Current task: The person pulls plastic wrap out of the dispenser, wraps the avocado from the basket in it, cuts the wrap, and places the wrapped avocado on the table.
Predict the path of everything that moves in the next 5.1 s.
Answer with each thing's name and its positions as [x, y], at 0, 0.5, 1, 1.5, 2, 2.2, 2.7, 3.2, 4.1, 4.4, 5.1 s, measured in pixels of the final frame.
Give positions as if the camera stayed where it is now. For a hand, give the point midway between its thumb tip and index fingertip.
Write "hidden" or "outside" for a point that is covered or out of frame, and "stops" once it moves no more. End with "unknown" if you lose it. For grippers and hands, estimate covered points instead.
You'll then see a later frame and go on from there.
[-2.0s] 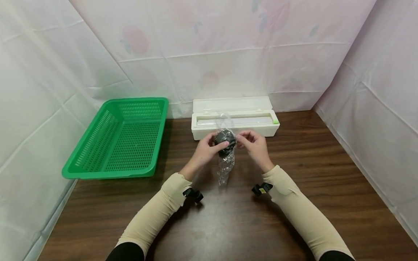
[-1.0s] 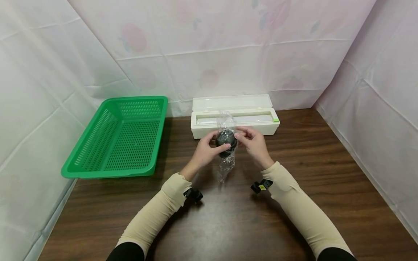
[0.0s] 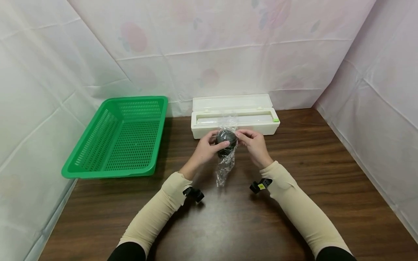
dark green avocado: [226, 142] [228, 143] [228, 145] [224, 141] [228, 144] [228, 144] [224, 156] [224, 159] [225, 158] stops
clear plastic wrap sheet: [226, 150] [230, 151] [229, 152] [227, 150] [230, 150] [230, 151] [226, 160] stops
left hand: [220, 136] [221, 137] [221, 139] [217, 135] [216, 134] [213, 131] [208, 121] [215, 135] [212, 134] [211, 131] [211, 134]
right hand: [230, 133] [230, 133] [231, 135] [223, 137] [223, 141] [224, 142] [221, 151] [221, 155] [222, 156] [222, 154] [221, 151]

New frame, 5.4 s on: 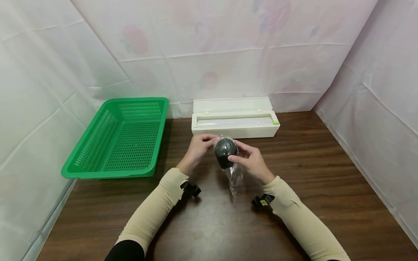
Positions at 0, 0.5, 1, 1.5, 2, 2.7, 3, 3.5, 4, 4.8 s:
dark green avocado: [226, 152] [228, 151] [228, 146] [229, 148] [228, 148] [224, 147] [226, 148] [228, 145] [227, 143] [225, 142]
right hand: [223, 149] [226, 147] [226, 143] [226, 144] [225, 145] [224, 143] [221, 147] [222, 144] [220, 142] [221, 141]

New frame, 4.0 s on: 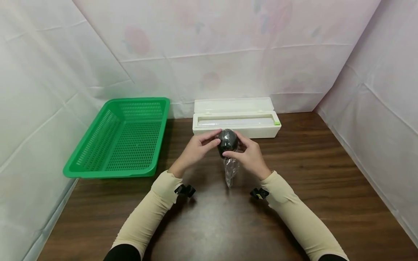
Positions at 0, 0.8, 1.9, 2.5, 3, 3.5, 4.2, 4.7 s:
dark green avocado: [228, 144] [226, 143] [217, 140] [216, 138] [214, 137] [217, 139] [217, 135] [220, 139]
clear plastic wrap sheet: [229, 154] [228, 154] [221, 150] [221, 147] [220, 147] [222, 148] [220, 141] [222, 143]
left hand: [215, 134] [218, 138] [210, 136] [208, 133] [206, 133] [208, 135] [209, 131] [212, 134]
right hand: [221, 142] [222, 141] [227, 147] [220, 155] [222, 158] [223, 161] [222, 154] [223, 156]

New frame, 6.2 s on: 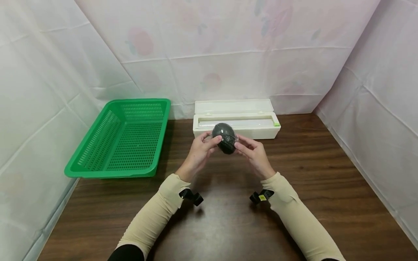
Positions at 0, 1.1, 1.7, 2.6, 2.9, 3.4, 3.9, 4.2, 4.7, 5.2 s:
right hand: [230, 140] [224, 143] [223, 142] [224, 138] [225, 138] [224, 139] [223, 140] [224, 140] [226, 138] [234, 131]

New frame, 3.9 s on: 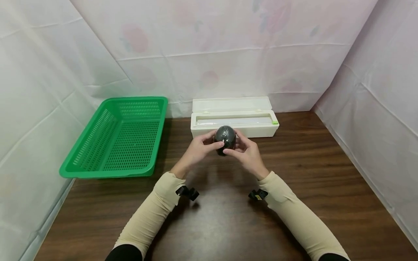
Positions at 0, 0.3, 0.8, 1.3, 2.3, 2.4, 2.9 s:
right hand: [222, 139] [222, 139] [224, 137] [232, 130] [224, 144] stops

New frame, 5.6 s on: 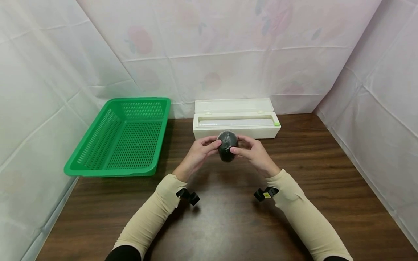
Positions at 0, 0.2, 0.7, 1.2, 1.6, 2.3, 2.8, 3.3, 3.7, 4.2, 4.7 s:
dark green avocado: [227, 146] [228, 147] [227, 148] [225, 152] [226, 155] [225, 158] stops
clear plastic wrap sheet: [227, 146] [228, 147] [227, 148] [225, 152] [226, 155] [225, 158] stops
left hand: [216, 140] [215, 140] [216, 143] [216, 147] [216, 150] stops
right hand: [226, 143] [226, 144] [227, 145] [225, 148] [225, 150] [224, 151] [224, 152] [224, 153] [224, 154] [226, 151] [222, 152]

